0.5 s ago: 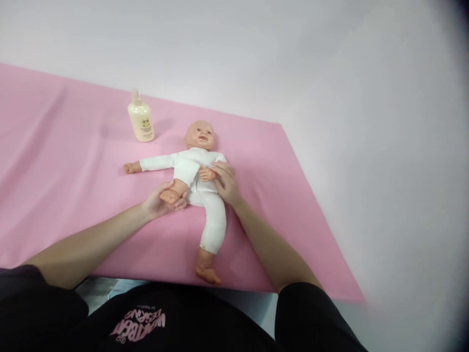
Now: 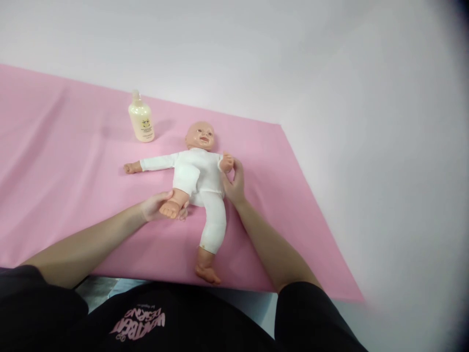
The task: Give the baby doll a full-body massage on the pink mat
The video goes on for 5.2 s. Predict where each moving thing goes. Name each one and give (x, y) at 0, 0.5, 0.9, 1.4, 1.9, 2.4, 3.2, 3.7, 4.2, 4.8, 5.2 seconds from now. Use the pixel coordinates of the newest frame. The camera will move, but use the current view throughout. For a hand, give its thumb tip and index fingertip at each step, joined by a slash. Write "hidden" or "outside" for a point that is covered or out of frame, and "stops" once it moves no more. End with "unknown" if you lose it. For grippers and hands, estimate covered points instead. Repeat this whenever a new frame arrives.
left hand: (173, 191)/(181, 209) (154, 261)/(176, 257) (152, 260)/(176, 259) (166, 184)/(173, 202) (176, 182)/(183, 200) (157, 242)/(174, 243) (174, 183)/(181, 202) (176, 191)/(187, 209) (160, 258)/(176, 251) (166, 186)/(176, 208) (176, 185)/(186, 204)
right hand: (222, 171)/(228, 157) (246, 164)/(257, 156) (246, 164)/(254, 157) (231, 167)/(243, 151) (214, 177)/(210, 166) (248, 161)/(255, 154) (221, 172)/(231, 158) (216, 175)/(220, 163) (247, 162)/(251, 157) (228, 168)/(237, 156) (213, 176)/(215, 164)

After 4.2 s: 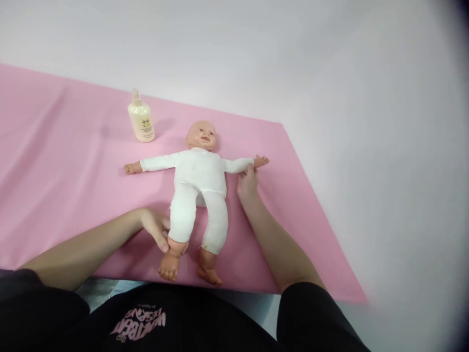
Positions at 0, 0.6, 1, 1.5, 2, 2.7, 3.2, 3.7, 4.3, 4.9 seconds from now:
left hand: (161, 260)/(177, 252) (167, 187)/(177, 209) (176, 185)/(187, 205) (158, 237)/(174, 242) (144, 221)/(163, 235) (176, 190)/(188, 203) (159, 254)/(177, 249) (152, 223)/(168, 225) (167, 184)/(175, 202) (175, 185)/(184, 202)
right hand: (248, 162)/(252, 156) (229, 167)/(238, 156) (214, 176)/(216, 164) (243, 162)/(249, 156) (245, 163)/(251, 157) (215, 177)/(216, 167) (246, 163)/(252, 157) (244, 165)/(251, 155) (223, 173)/(230, 160) (214, 178)/(212, 168)

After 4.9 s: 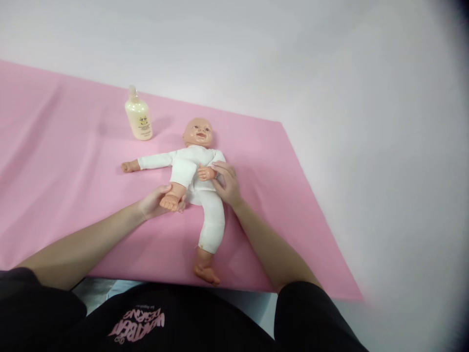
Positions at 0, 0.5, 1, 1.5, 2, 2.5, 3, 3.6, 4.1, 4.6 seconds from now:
left hand: (172, 184)/(182, 201) (165, 207)/(178, 220) unknown
right hand: (212, 177)/(210, 167) (225, 168)/(232, 157) (248, 162)/(250, 155) (231, 166)/(241, 156) (212, 177)/(211, 167) (220, 170)/(227, 158) (245, 162)/(246, 159) (219, 173)/(226, 161) (213, 178)/(207, 172) (235, 163)/(243, 154)

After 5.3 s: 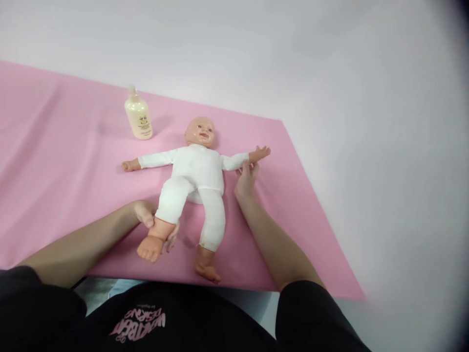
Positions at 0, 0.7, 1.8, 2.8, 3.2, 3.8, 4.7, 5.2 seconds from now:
left hand: (149, 225)/(164, 220) (173, 181)/(177, 202) unknown
right hand: (245, 160)/(250, 157) (212, 177)/(210, 168) (246, 161)/(252, 154) (214, 177)/(214, 169) (236, 162)/(244, 154) (241, 162)/(249, 155) (214, 176)/(211, 167) (222, 168)/(229, 157)

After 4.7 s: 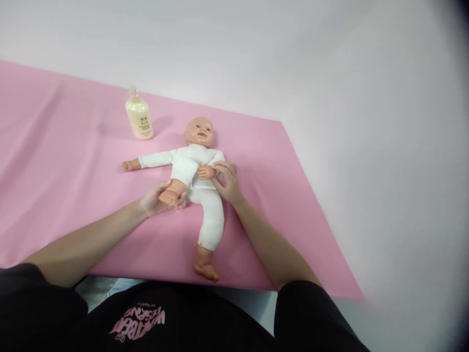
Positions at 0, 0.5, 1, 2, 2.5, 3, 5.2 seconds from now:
left hand: (172, 178)/(178, 198) (169, 196)/(179, 215) (161, 243)/(176, 246) (169, 176)/(182, 193) (162, 239)/(175, 247) (154, 205)/(167, 225) (147, 202)/(163, 214)
right hand: (213, 176)/(210, 168) (221, 168)/(229, 157) unknown

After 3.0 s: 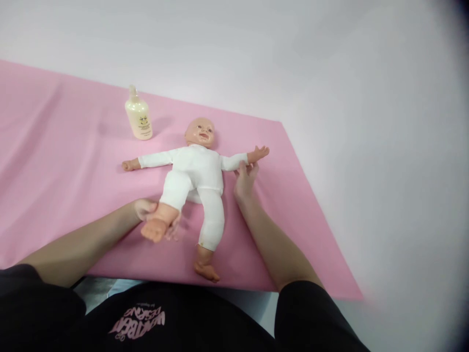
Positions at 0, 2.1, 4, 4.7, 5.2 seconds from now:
left hand: (154, 205)/(167, 225) (147, 202)/(162, 215) unknown
right hand: (241, 161)/(251, 154) (238, 162)/(250, 153) (238, 163)/(248, 153) (212, 175)/(210, 167) (231, 164)/(239, 154)

